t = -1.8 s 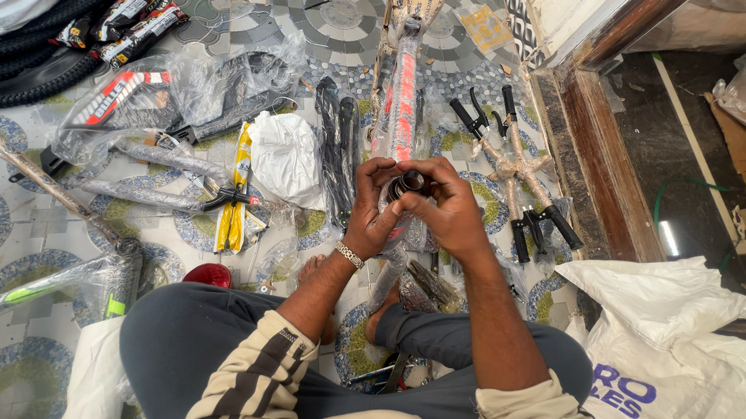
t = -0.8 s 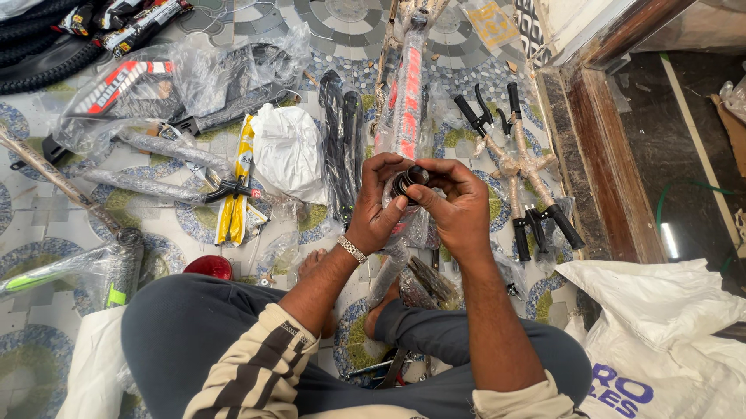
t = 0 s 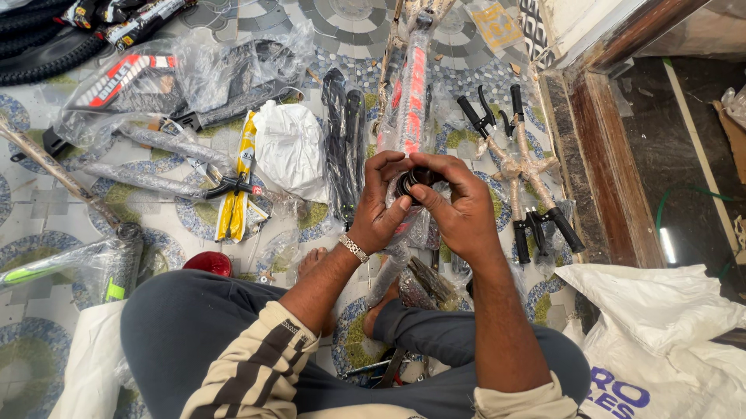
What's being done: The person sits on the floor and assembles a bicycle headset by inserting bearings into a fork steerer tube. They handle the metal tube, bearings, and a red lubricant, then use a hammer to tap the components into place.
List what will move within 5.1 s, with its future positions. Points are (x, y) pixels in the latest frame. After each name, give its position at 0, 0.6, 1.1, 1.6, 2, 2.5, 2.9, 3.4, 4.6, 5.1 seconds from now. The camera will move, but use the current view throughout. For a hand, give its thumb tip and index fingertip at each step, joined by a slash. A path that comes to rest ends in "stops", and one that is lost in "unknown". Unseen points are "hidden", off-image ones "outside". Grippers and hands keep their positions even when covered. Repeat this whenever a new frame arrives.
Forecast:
left hand: (409, 201)/(397, 155) (424, 200)/(409, 153) (429, 198)/(413, 153) (429, 199)/(413, 153) (428, 199)/(412, 154) (428, 199)/(413, 153) (428, 201)/(412, 154) (425, 201)/(412, 155) (420, 204)/(413, 158) (415, 204)/(402, 158)
right hand: (414, 191)/(415, 161) (435, 187)/(408, 170) (440, 187)/(416, 166) (432, 195)/(412, 172) (426, 199)/(415, 177) (430, 200)/(414, 177) (430, 199)/(412, 181) (427, 199)/(412, 177) (407, 199)/(445, 179) (431, 195)/(426, 159)

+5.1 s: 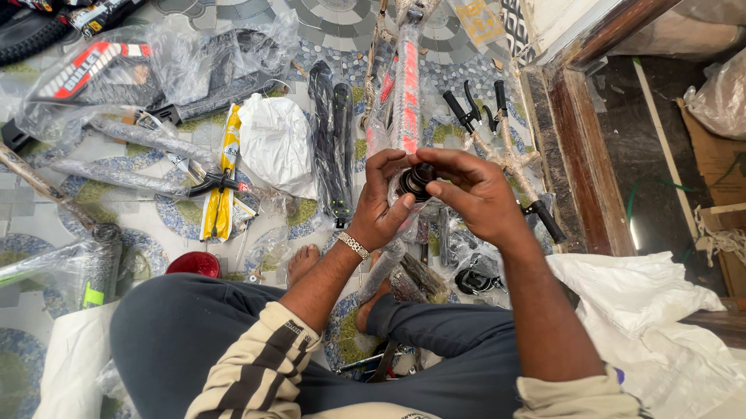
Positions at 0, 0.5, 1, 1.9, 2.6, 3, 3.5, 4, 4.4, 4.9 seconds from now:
left hand: (412, 199)/(398, 153) (403, 198)/(391, 155) (402, 199)/(398, 161) (404, 201)/(396, 159) (401, 201)/(385, 154) (400, 201)/(384, 155) (400, 201)/(385, 155) (400, 201)/(384, 153) (405, 225)/(367, 153) (400, 226)/(365, 164)
right hand: (430, 189)/(423, 153) (401, 191)/(409, 164) (401, 188)/(408, 161) (459, 184)/(458, 177) (539, 196)/(496, 172) (520, 193)/(481, 156) (514, 194)/(471, 175) (457, 181)/(451, 165) (382, 197)/(375, 186) (373, 168)/(380, 163)

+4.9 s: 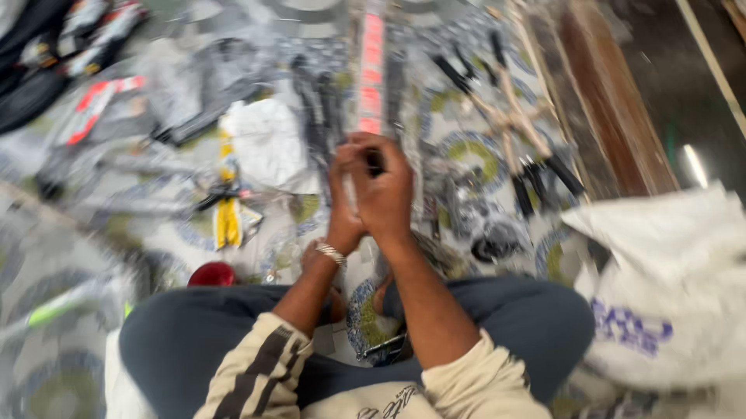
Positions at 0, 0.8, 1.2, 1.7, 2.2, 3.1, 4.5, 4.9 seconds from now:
plastic-wrapped grey and red bicycle frame: (371, 84) (372, 145) (367, 147) (372, 145) (372, 145) (372, 145) (365, 153) (357, 143)
black-handled hammer: hidden (535, 349) (535, 349) (535, 349) (535, 349) (542, 410) (516, 413) (522, 373)
brownish rag: hidden (498, 351) (498, 351) (498, 351) (498, 351) (485, 372) (537, 351) (538, 346)
left hand: (391, 207)/(344, 151) (330, 216)/(321, 206) (297, 207)/(288, 200) outside outside (314, 269)/(286, 249) (341, 177)/(340, 175) (338, 182)/(318, 153)
right hand: (340, 155)/(348, 149) (292, 180)/(315, 171) (453, 293)/(490, 259) (449, 329)/(455, 331) (409, 338)/(413, 338) (493, 375)/(510, 360) (519, 377)/(514, 390) (539, 355)/(509, 364)

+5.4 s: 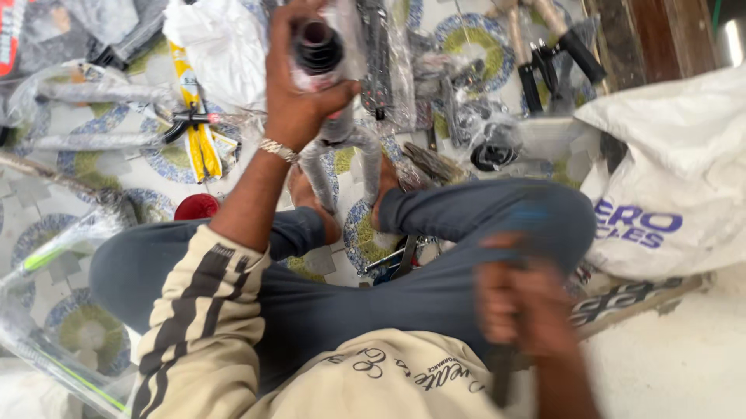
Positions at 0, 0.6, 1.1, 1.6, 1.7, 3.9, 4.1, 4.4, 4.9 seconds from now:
plastic-wrapped grey and red bicycle frame: (332, 29) outside outside outside outside hidden (313, 22) stops
black-handled hammer: (511, 303) (361, 243) (369, 242) (373, 251) (374, 250) hidden hidden hidden hidden
pliers with yellow and black handles: hidden hidden hidden hidden hidden (482, 283) (479, 282) (506, 279) (517, 149)
left hand: (357, 87)/(318, 21) (361, 73)/(343, 11) (365, 60)/outside (358, 72)/(338, 9) (355, 70)/(333, 8) unknown
right hand: (513, 273)/(492, 244) (352, 222)/(348, 221) (362, 234)/(360, 230) (362, 235)/(367, 235) (358, 231)/(367, 235) (467, 271)/(489, 306) (463, 274)/(480, 290) (477, 279)/(484, 274) (507, 172)/(504, 170)

